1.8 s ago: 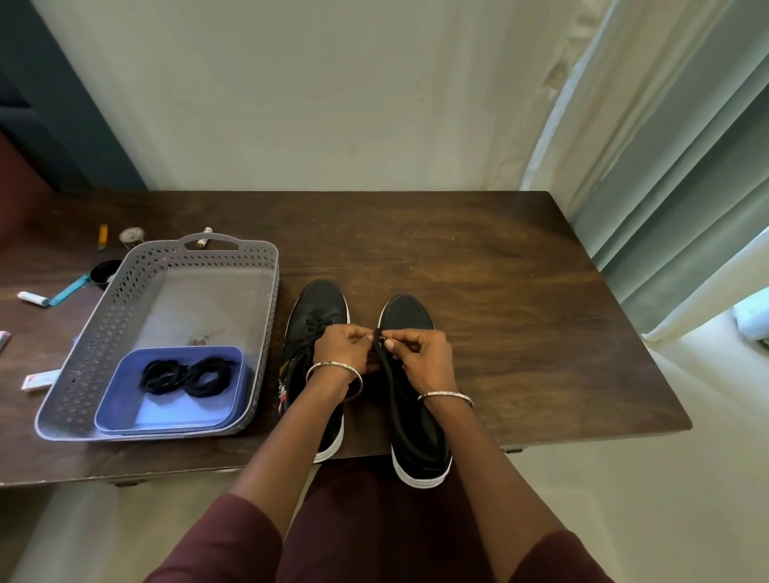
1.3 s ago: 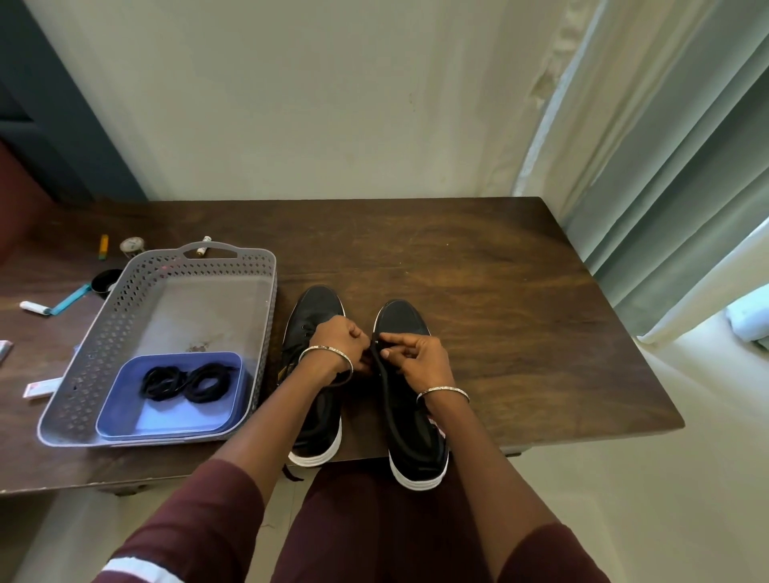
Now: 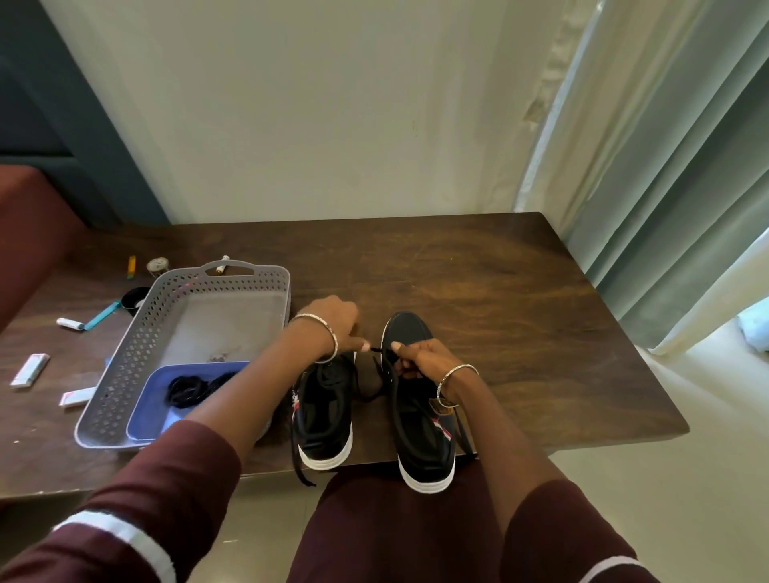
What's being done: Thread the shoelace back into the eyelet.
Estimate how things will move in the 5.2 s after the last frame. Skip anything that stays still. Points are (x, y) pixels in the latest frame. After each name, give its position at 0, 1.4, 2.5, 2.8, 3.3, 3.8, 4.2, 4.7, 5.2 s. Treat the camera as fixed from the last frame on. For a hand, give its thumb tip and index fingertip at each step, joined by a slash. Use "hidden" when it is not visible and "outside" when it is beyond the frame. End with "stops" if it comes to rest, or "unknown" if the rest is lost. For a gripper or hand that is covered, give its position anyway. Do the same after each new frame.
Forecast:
flat black shoelace: (374, 352) (379, 335) (380, 357) (374, 350) (447, 387) (464, 349) (484, 381) (473, 393) (430, 417)
left hand: (368, 341)/(351, 334) (350, 271)/(360, 283) (366, 334)/(374, 334) (359, 329)/(360, 341) (432, 377)/(438, 360) (365, 339)/(375, 343) (463, 338)/(476, 310) (473, 397)/(476, 401) (364, 386)/(374, 395)
right hand: (391, 346)/(403, 366) (391, 345)/(392, 369) (393, 346)/(399, 370) (389, 344)/(396, 371) (442, 387)/(445, 402) (590, 354)/(576, 381) (525, 350)/(525, 365) (483, 397)/(478, 405) (503, 450)/(507, 448)

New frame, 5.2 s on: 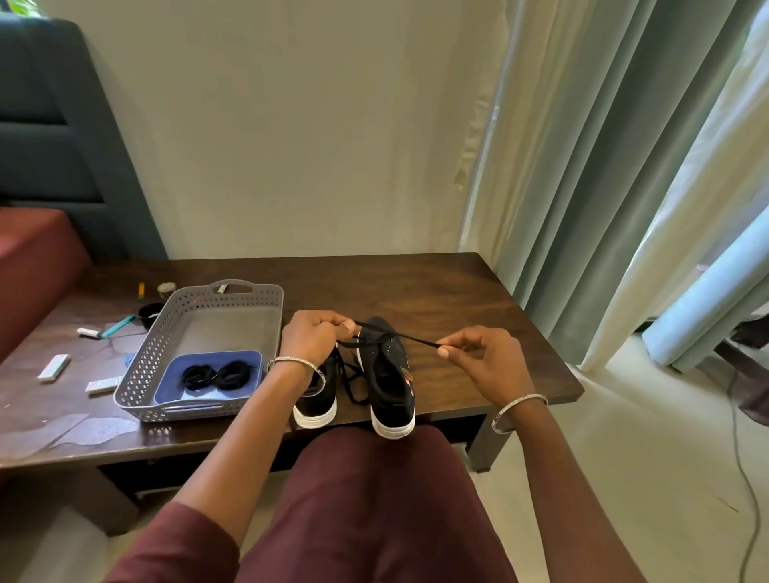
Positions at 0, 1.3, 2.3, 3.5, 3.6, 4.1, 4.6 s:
left hand: (352, 323)/(359, 326) (378, 339)/(379, 348) (390, 329)/(391, 332) (389, 332)/(391, 334) (390, 331)/(391, 333) (388, 332)/(391, 334) (404, 325)/(387, 326)
right hand: (438, 350)/(439, 346) (389, 346)/(383, 334) (384, 351)/(389, 350) (409, 347)/(394, 336) (407, 347)/(394, 336) (409, 334)/(396, 334) (405, 339)/(403, 340)

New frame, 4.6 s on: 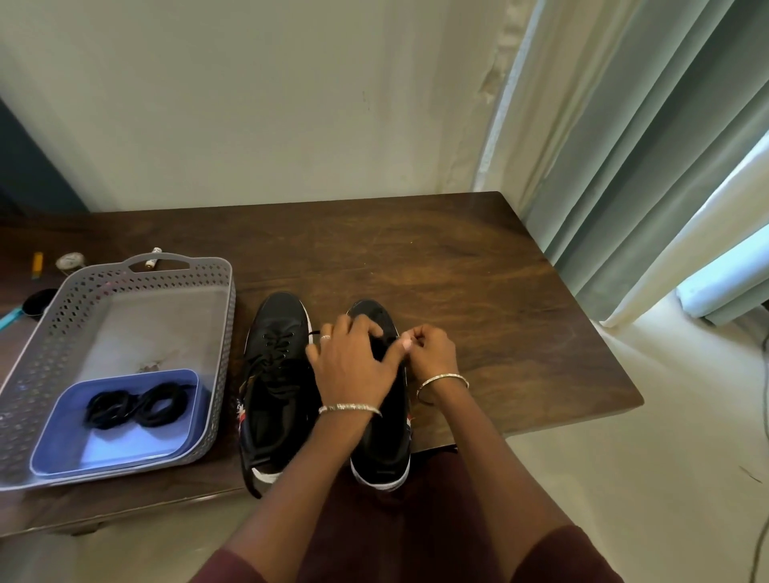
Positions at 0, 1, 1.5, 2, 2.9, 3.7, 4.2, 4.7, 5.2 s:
black sneaker with white sole: (381, 397) (376, 398) (373, 400) (374, 402) (378, 405) (374, 424) stops
flat black shoelace: (406, 340) (407, 317) (391, 335) (400, 348) (401, 344) (390, 347) (386, 344) (398, 333) (410, 302)
left hand: (405, 337)/(379, 335) (390, 374)/(377, 364) (387, 373)/(377, 366) (385, 372)/(377, 368) (361, 356)/(362, 350) (340, 345)/(346, 352) (344, 336)/(343, 352) (352, 265)/(348, 296) (364, 148)/(366, 199)
right hand: (405, 341)/(403, 343) (421, 288)/(418, 300) (398, 328)/(400, 344) (400, 358)/(412, 360) (403, 349)/(407, 351) (412, 338)/(410, 359) (403, 330)/(406, 355) (414, 252)/(423, 292) (436, 132)/(435, 196)

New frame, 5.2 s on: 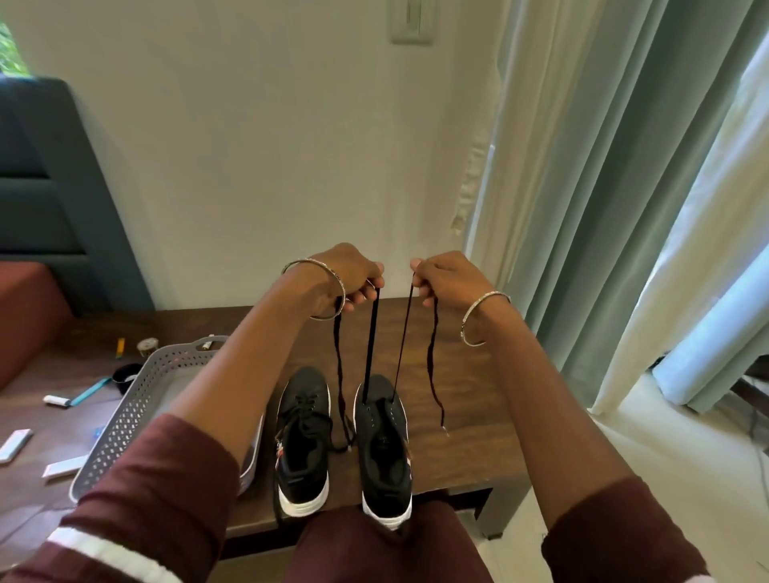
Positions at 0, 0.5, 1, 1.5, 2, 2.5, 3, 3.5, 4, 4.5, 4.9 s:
black sneaker with white sole: (383, 451) (383, 451) (383, 451) (383, 451) (383, 451) (383, 451) (383, 451) (383, 436) stops
flat black shoelace: (402, 343) (409, 323) (419, 274) (434, 208) (427, 181) (422, 284) (413, 432) (402, 412) (415, 412) (417, 414) (398, 398)
left hand: (378, 265)/(379, 288) (380, 203)/(381, 230) (363, 70)/(397, 116) outside (396, 6)/outside (345, 168)/(366, 125) (377, 371)/(374, 373) (389, 417)/(386, 406) (386, 421)/(384, 407) (374, 417)/(361, 404) (365, 411)/(363, 405)
right hand: (413, 258)/(413, 287) (425, 210)/(422, 233) (463, 84)/(431, 120) (454, 19)/(444, 18) outside (440, 130)/(442, 140) (416, 372)/(407, 371) (401, 403)/(402, 409) (431, 406)/(422, 413) (442, 381)/(440, 381) (381, 407)/(381, 400)

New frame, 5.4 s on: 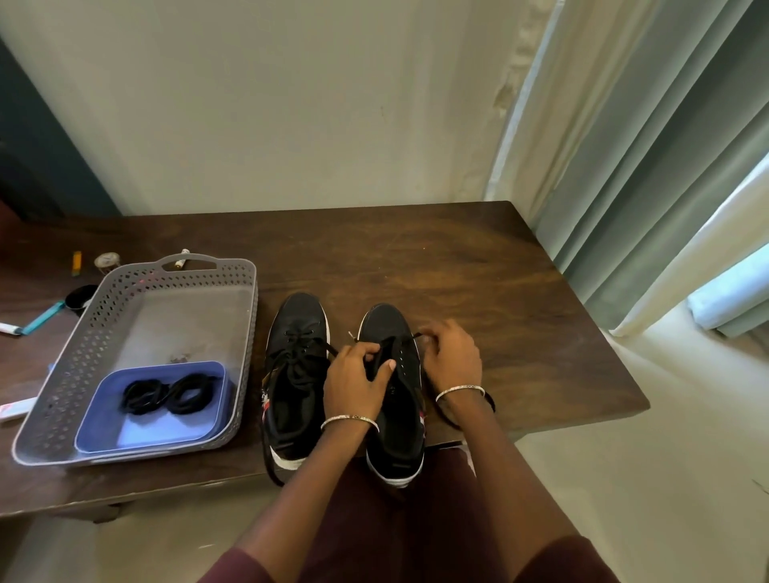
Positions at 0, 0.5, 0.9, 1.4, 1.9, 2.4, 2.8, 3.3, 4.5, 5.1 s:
black sneaker with white sole: (393, 394) (396, 393) (396, 396) (389, 399) (387, 398) (391, 397) (394, 399) (393, 403) (399, 410) (400, 410)
flat black shoelace: (415, 338) (417, 342) (413, 338) (378, 350) (370, 351) (373, 353) (363, 355) (360, 357) (369, 355) (366, 352)
left hand: (390, 359)/(378, 346) (374, 354)/(373, 348) (364, 354)/(365, 346) (358, 362)/(367, 349) (355, 355)/(365, 348) (364, 345)/(363, 349) (350, 343)/(349, 354) (343, 350)/(346, 354) (365, 363)/(359, 359) (366, 343)/(357, 335)
right hand: (430, 338)/(418, 329) (425, 342)/(423, 345) (426, 326)/(421, 310) (381, 352)/(377, 346) (374, 348)/(372, 344) (374, 356)/(373, 349) (368, 370)/(367, 360) (375, 381)/(370, 366) (368, 363)/(372, 364) (370, 365)/(373, 363)

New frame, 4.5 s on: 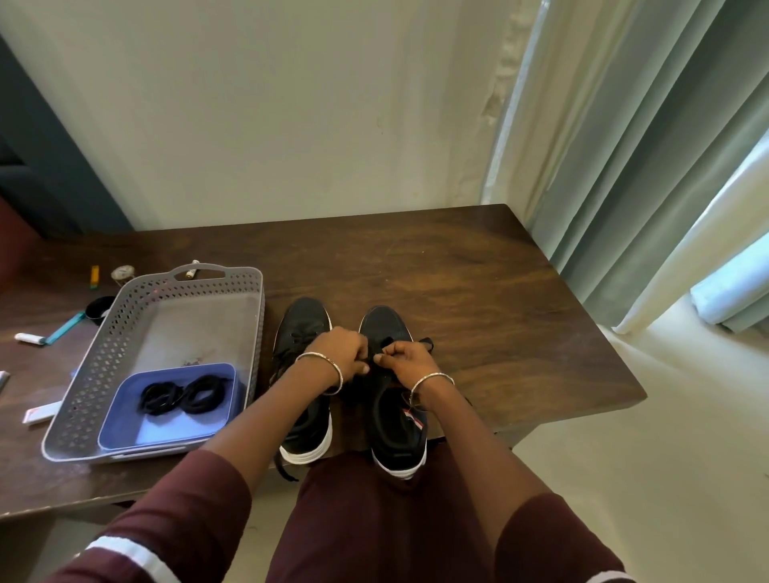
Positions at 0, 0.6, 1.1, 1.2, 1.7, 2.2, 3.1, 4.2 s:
flat black shoelace: (371, 353) (368, 350) (368, 342) (351, 330) (359, 366) (346, 363) (366, 355) (360, 369)
left hand: (367, 361)/(361, 358) (367, 342)/(358, 334) (359, 327)/(366, 337) (339, 295)/(346, 300) (365, 352)/(364, 357) (349, 323)/(343, 334) (362, 355)/(356, 342) (354, 346)/(362, 362)
right hand: (370, 362)/(374, 362) (372, 363)/(375, 362) (379, 371)/(399, 383) (380, 372)/(400, 386) (380, 373)/(400, 388) (383, 375)/(399, 389) (386, 357)/(400, 383) (377, 340)/(388, 349)

